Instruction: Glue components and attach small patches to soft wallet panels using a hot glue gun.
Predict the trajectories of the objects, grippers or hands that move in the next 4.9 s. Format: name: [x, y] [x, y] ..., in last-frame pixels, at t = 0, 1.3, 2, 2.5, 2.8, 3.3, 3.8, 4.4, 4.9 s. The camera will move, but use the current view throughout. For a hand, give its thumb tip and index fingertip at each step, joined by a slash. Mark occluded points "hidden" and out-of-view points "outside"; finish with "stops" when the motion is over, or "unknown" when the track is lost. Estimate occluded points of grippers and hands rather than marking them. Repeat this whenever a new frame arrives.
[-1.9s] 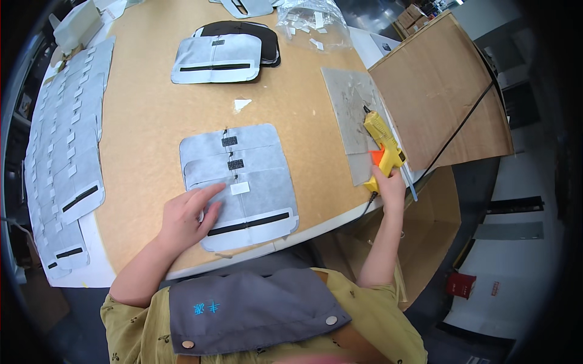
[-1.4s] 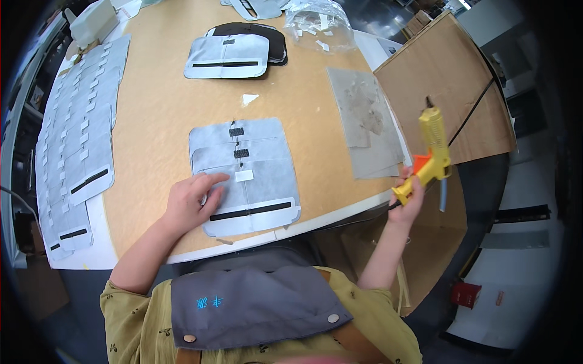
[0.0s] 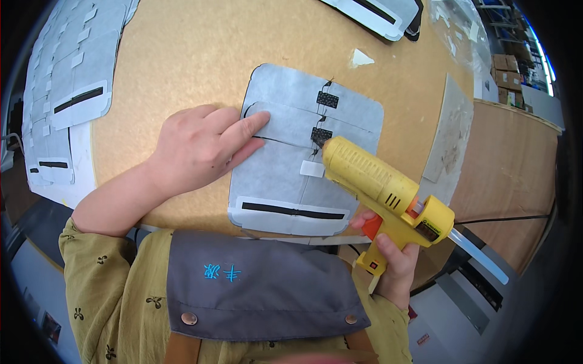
right hand: [378, 239]/[379, 196] [377, 233]/[375, 194] [386, 235]/[375, 209] [376, 231]/[377, 191] [385, 232]/[373, 205] [385, 233]/[372, 207] [375, 237]/[375, 197] [385, 236]/[374, 211] [372, 234]/[374, 194]

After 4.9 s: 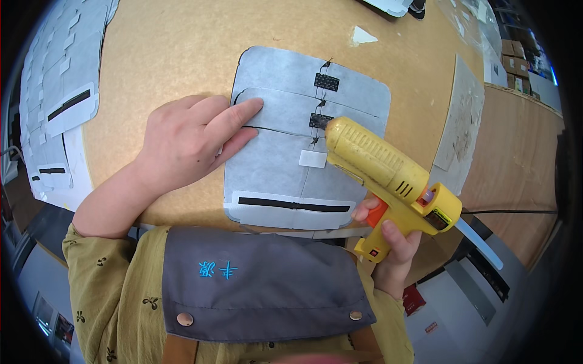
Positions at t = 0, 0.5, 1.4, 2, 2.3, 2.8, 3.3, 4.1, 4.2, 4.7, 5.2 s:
yellow hot glue gun: [393, 177] [405, 180] [395, 179] [402, 188] [401, 188] [396, 179] [392, 186] [404, 180] [403, 181] [405, 182] [397, 178]
right hand: [380, 227]/[382, 183] [391, 228]/[388, 192] [381, 230]/[383, 186] [388, 233]/[387, 195] [388, 233]/[387, 196] [383, 228]/[383, 184] [380, 232]/[382, 190] [395, 224]/[390, 192] [396, 225]/[389, 192] [390, 230]/[382, 195] [382, 225]/[384, 183]

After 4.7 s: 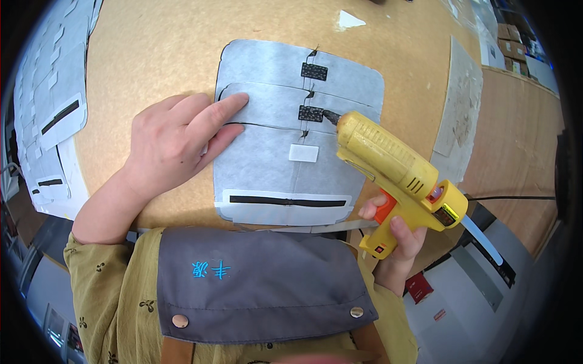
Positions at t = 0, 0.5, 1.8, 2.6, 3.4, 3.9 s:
yellow hot glue gun: [404, 172] [395, 168] [464, 169] [460, 160] [464, 165] [464, 165]
bunch of small white patches: hidden hidden [175, 127] [200, 165] [251, 135] [253, 151]
small white rectangular patch: hidden hidden hidden [234, 175] [332, 133] [314, 114]
left hand: [230, 127]/[244, 99] [233, 127]/[241, 104] [221, 117]/[224, 72] [232, 174]/[240, 162] [271, 133]/[279, 126] [267, 129]/[297, 116]
right hand: [390, 223]/[381, 186] [381, 218]/[382, 173] [463, 187]/[455, 165] [454, 198]/[460, 192] [337, 144]/[350, 148] [320, 120]/[333, 127]

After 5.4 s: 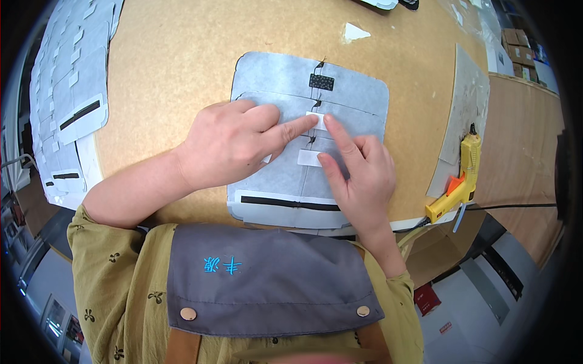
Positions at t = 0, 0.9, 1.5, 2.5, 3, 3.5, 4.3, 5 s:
yellow hot glue gun: [469, 171] [469, 171] [469, 171] [460, 168] [491, 211] [468, 160] [401, 139] [406, 138]
bunch of small white patches: [267, 158] [266, 155] [266, 160] [240, 117] [220, 104] [226, 96] [241, 113] [242, 112]
left hand: [266, 136]/[315, 118] [266, 136]/[315, 120] [265, 137]/[315, 119] [265, 107]/[276, 97] [251, 92]/[263, 91] [260, 91]/[239, 86] [260, 101]/[266, 75] [260, 100]/[266, 75]
right hand: [322, 157]/[328, 120] [321, 157]/[329, 123] [320, 157]/[328, 121] [438, 184]/[447, 187] [459, 212]/[472, 202] [450, 214]/[449, 166] [392, 193]/[392, 154] [394, 191]/[390, 158]

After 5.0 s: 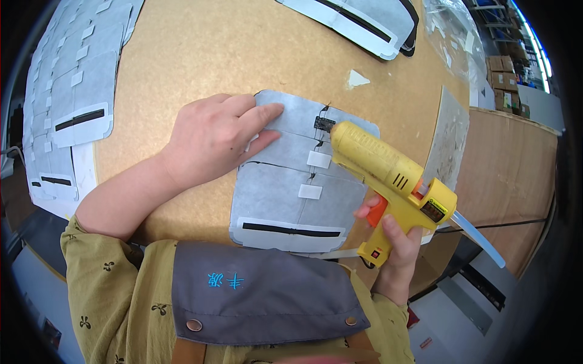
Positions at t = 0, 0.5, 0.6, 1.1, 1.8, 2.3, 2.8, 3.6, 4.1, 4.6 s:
right hand: [380, 219]/[377, 191] [382, 214]/[374, 191] [383, 214]/[376, 192] [392, 217]/[379, 198] [380, 215]/[375, 188] [385, 223]/[379, 199] [379, 217]/[376, 187] [387, 218]/[378, 198] [390, 220]/[378, 200] [384, 222]/[380, 195]

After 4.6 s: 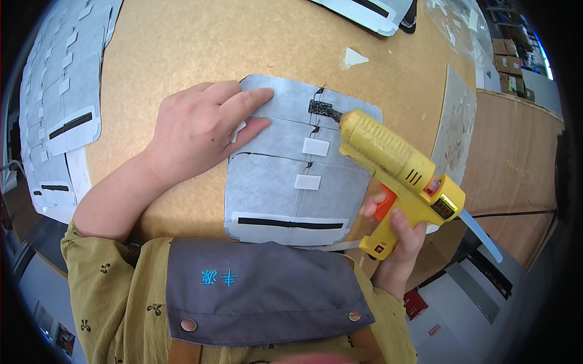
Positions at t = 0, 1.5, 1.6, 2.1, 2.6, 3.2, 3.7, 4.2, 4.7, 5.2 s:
yellow hot glue gun: [404, 167] [406, 162] [405, 163] [445, 177] [448, 168] [450, 184] stops
bunch of small white patches: [238, 131] [239, 130] [237, 130] [214, 111] [206, 186] [272, 199] [288, 187] [271, 140] [254, 114] hidden
small white rectangular patch: hidden hidden hidden hidden hidden hidden [318, 176] [355, 118] [318, 103] [319, 106]
left hand: [256, 120]/[269, 94] [258, 121]/[271, 94] [257, 121]/[272, 94] [247, 107]/[255, 78] [213, 140]/[242, 153] [301, 200]/[295, 188] [314, 162]/[329, 165] [299, 135]/[304, 153] [291, 112]/[262, 119] [281, 122]/[304, 110]
right hand: [389, 212]/[385, 182] [391, 208]/[386, 179] [389, 207]/[386, 177] [445, 193]/[429, 181] [450, 193]/[441, 179] [355, 210]/[362, 200] [328, 184]/[338, 182] [366, 129]/[366, 133] [332, 106]/[335, 110] [331, 109]/[338, 112]

